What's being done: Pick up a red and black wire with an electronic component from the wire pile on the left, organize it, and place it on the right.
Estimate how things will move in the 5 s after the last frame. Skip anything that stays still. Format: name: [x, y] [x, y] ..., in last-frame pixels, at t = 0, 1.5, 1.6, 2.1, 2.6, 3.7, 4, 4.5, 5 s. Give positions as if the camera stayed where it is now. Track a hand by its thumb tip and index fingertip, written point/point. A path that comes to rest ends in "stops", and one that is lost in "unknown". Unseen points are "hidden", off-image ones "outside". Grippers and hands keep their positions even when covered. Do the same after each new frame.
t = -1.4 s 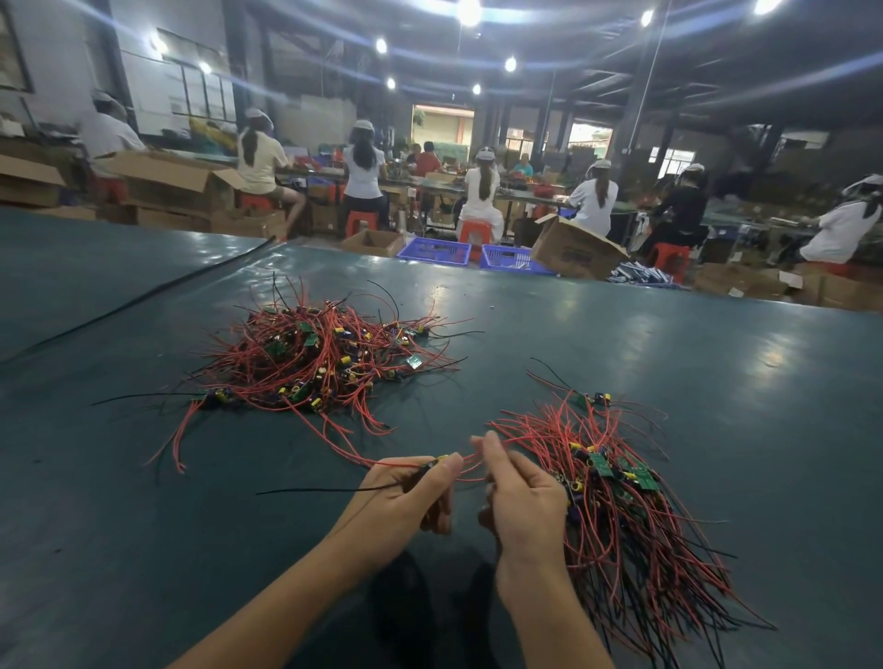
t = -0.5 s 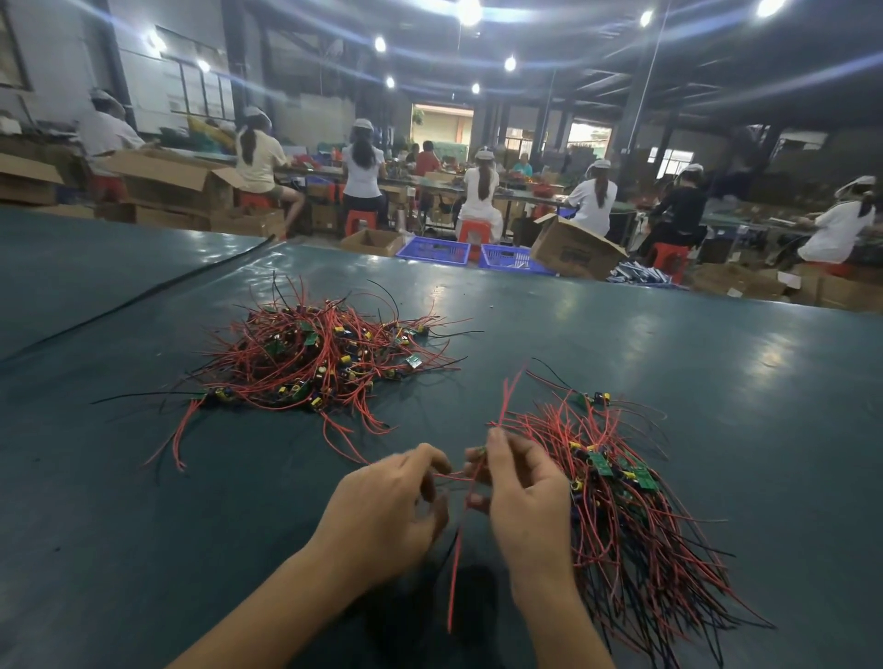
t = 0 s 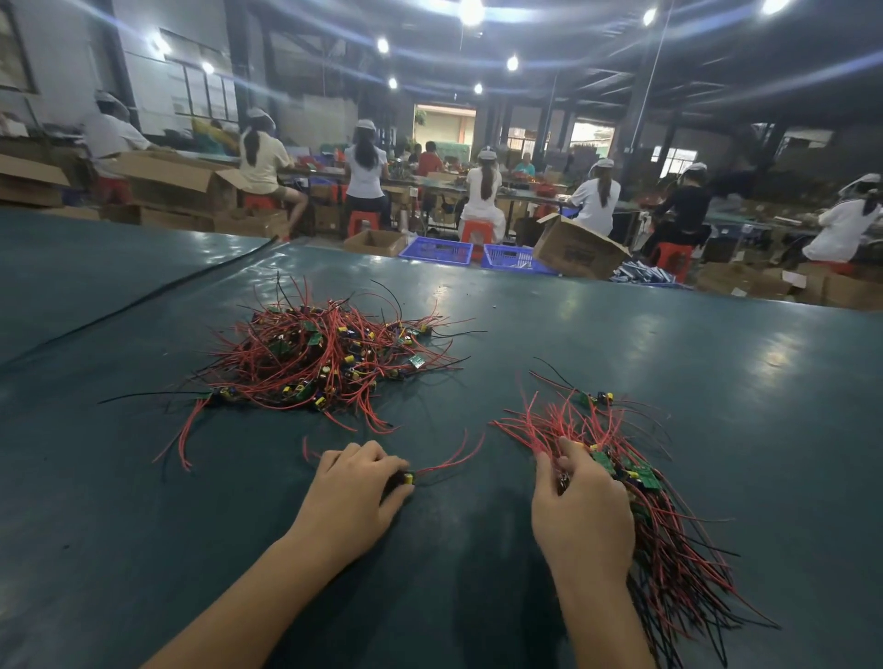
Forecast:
red and black wire with circuit board: [402, 479] [449, 457] [449, 456] [453, 456] [437, 459] [436, 441] [456, 451] [428, 454] [424, 454]
left hand: [415, 473]/[415, 451] [448, 438]/[444, 497] [449, 439]/[438, 494] [452, 447]/[444, 496] [438, 431]/[454, 453] [453, 450]/[459, 493] [457, 437]/[463, 498] [440, 432]/[430, 483] [435, 439]/[424, 483]
right hand: [544, 450]/[560, 431] [484, 439]/[475, 442] [522, 437]/[520, 436] [464, 437]/[447, 455] [554, 423]/[531, 424] [463, 437]/[446, 458] [460, 437]/[445, 455] [552, 420]/[533, 429] [525, 424]/[506, 431]

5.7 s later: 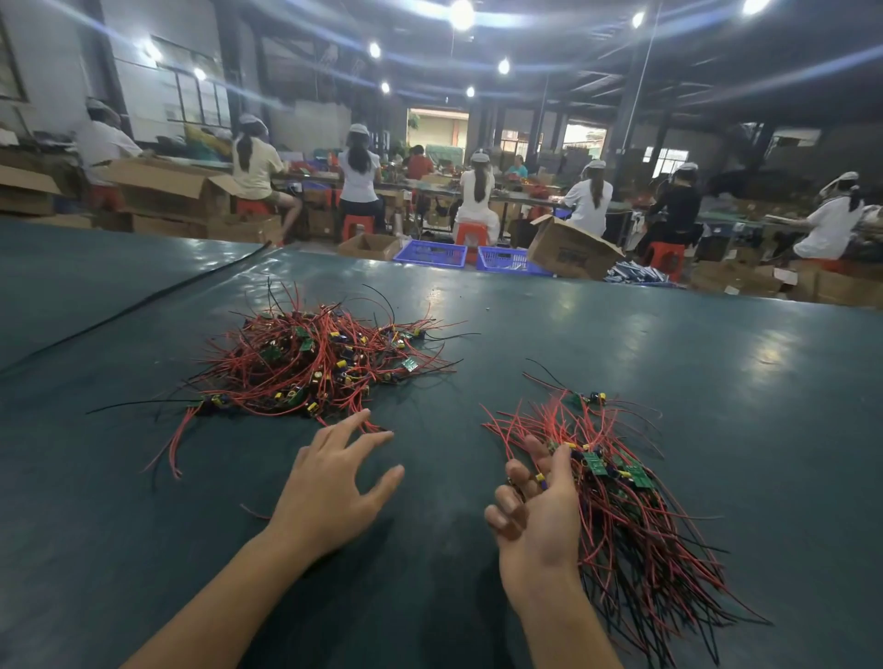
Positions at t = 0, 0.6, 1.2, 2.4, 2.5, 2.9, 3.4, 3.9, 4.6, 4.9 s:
red and black wire with circuit board: hidden [349, 413] [415, 446] [418, 438] [433, 442] [436, 459] [456, 473] [453, 468] [425, 431] [378, 408]
left hand: [400, 467]/[393, 431] [356, 416]/[355, 398] [402, 441]/[399, 439] [410, 430]/[432, 430] [423, 442]/[441, 432] [432, 438]/[453, 473] [453, 455]/[459, 507] [454, 448]/[449, 504] [424, 439]/[433, 448] [373, 404]/[397, 422]
right hand: [563, 439]/[520, 439] [528, 435]/[504, 438] [463, 450]/[455, 452] [475, 452]/[465, 431] [454, 453]/[444, 446] [446, 451]/[427, 461] [518, 440]/[503, 445] [463, 442]/[447, 456] [558, 426]/[534, 428] [609, 434]/[531, 413]

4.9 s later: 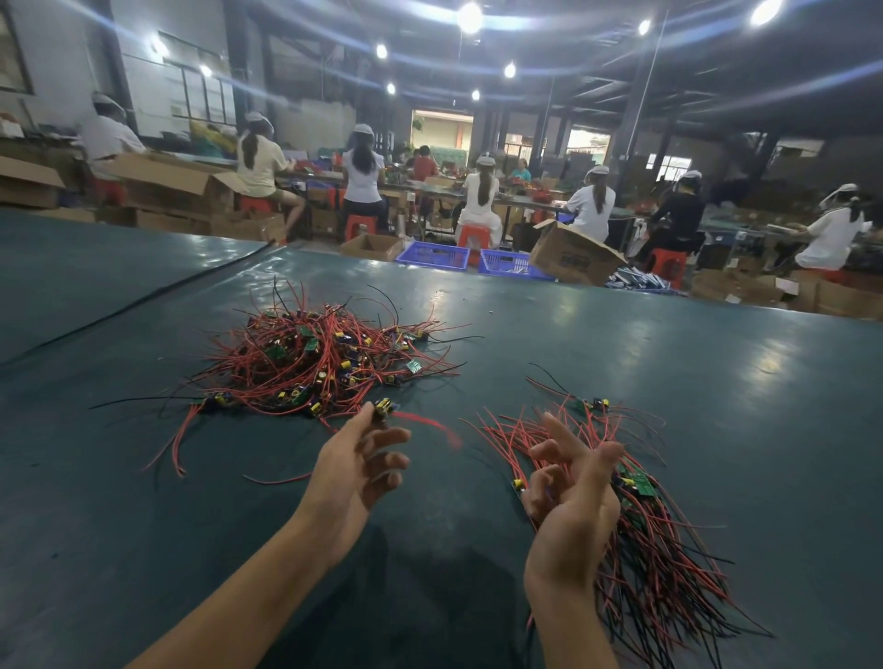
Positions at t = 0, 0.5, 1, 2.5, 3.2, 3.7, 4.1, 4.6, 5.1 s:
red and black wire with circuit board: [384, 410] [424, 480] [444, 461] [446, 466] [441, 475] [438, 473] [437, 486] [574, 457] hidden
left hand: [378, 406]/[403, 423] [436, 464]/[441, 486] [459, 479]/[458, 487] [458, 469]/[463, 484] [455, 487]/[449, 500] [443, 443]/[456, 486] [411, 425]/[430, 489] [354, 455]/[351, 429] [313, 444]/[329, 422]
right hand: [618, 441]/[538, 418] [447, 453]/[429, 472] [467, 445]/[457, 472] [477, 439]/[466, 486] [560, 438]/[543, 438] [445, 450]/[420, 492] [466, 452]/[434, 523] [572, 448]/[547, 452] [569, 448]/[576, 444]

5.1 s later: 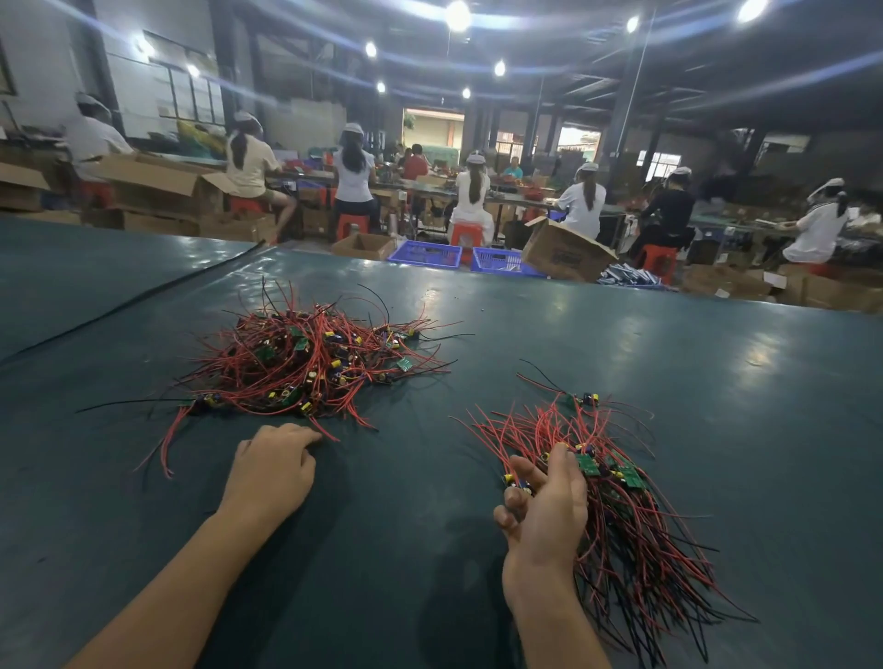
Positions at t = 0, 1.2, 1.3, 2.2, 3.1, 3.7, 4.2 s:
red and black wire with circuit board: hidden [317, 408] [325, 409] [420, 461] [417, 459] [437, 461] [434, 454]
left hand: [303, 444]/[319, 422] [328, 431]/[331, 429] [332, 424]/[336, 419] [418, 436]/[412, 496] [410, 427]/[420, 464] [434, 441]/[451, 469] [427, 440]/[441, 473]
right hand: [557, 442]/[564, 438] [528, 439]/[526, 438] [512, 437]/[505, 440] [465, 448]/[448, 446] [447, 445]/[420, 458] [456, 440]/[435, 456] [513, 432]/[491, 439]

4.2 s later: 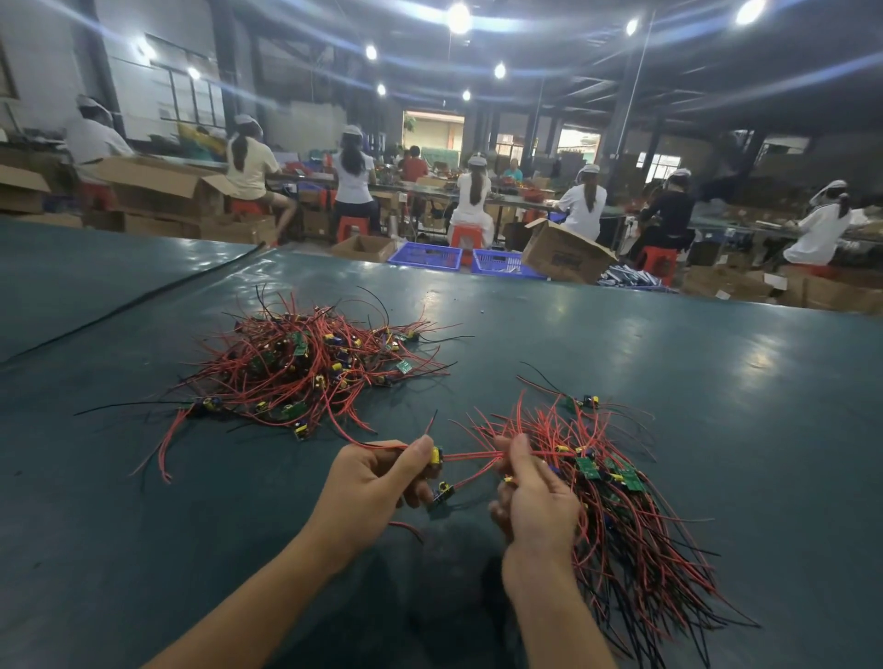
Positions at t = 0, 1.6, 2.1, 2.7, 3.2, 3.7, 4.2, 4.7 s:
red and black wire with circuit board: [433, 457] [387, 427] [418, 476] [433, 466] [435, 471] [437, 458] [435, 462] [511, 447]
left hand: [427, 442]/[440, 475] [387, 407]/[405, 445] unknown
right hand: [513, 434]/[491, 441] [593, 438]/[516, 430] [428, 458]/[421, 471] [451, 445]/[447, 466] [535, 433]/[539, 440] [466, 433]/[445, 446] [488, 426]/[457, 468] [526, 435]/[481, 468]

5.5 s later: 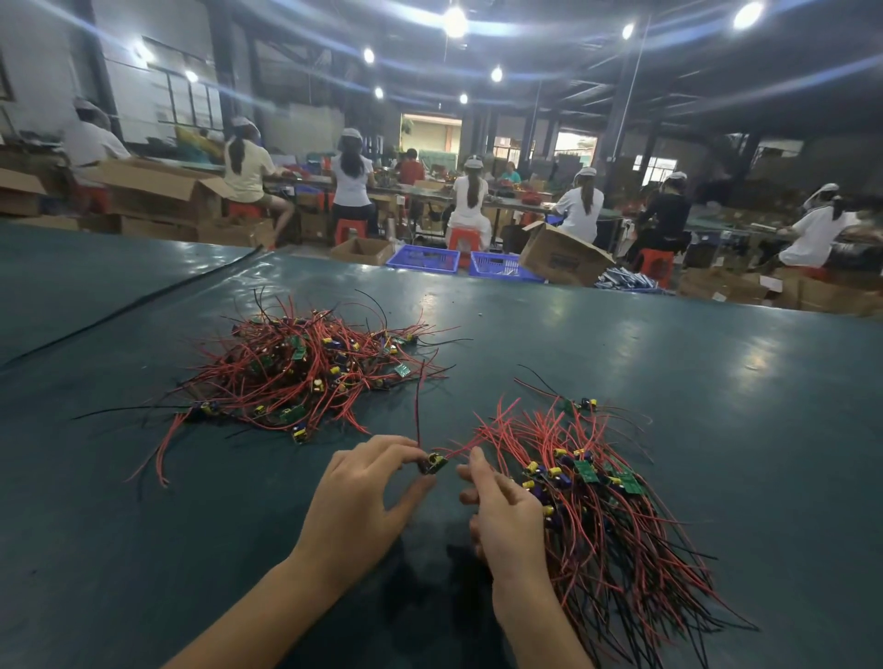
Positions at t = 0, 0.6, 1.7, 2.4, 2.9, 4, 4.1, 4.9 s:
red and black wire with circuit board: [432, 463] [446, 473] [438, 460] [430, 453] [393, 422] [425, 473] [419, 473] [414, 472]
left hand: [434, 477]/[428, 461] [442, 464]/[419, 497] [436, 452]/[445, 467] [426, 453]/[438, 455] [389, 423]/[416, 428] [445, 451]/[452, 498] [438, 454]/[434, 506] [446, 457]/[430, 516]
right hand: [473, 446]/[451, 475] [456, 453]/[433, 463] [484, 443]/[471, 463] [515, 436]/[491, 442] [553, 430]/[485, 424] [464, 444]/[439, 456] [511, 438]/[486, 445] [515, 436]/[496, 436]

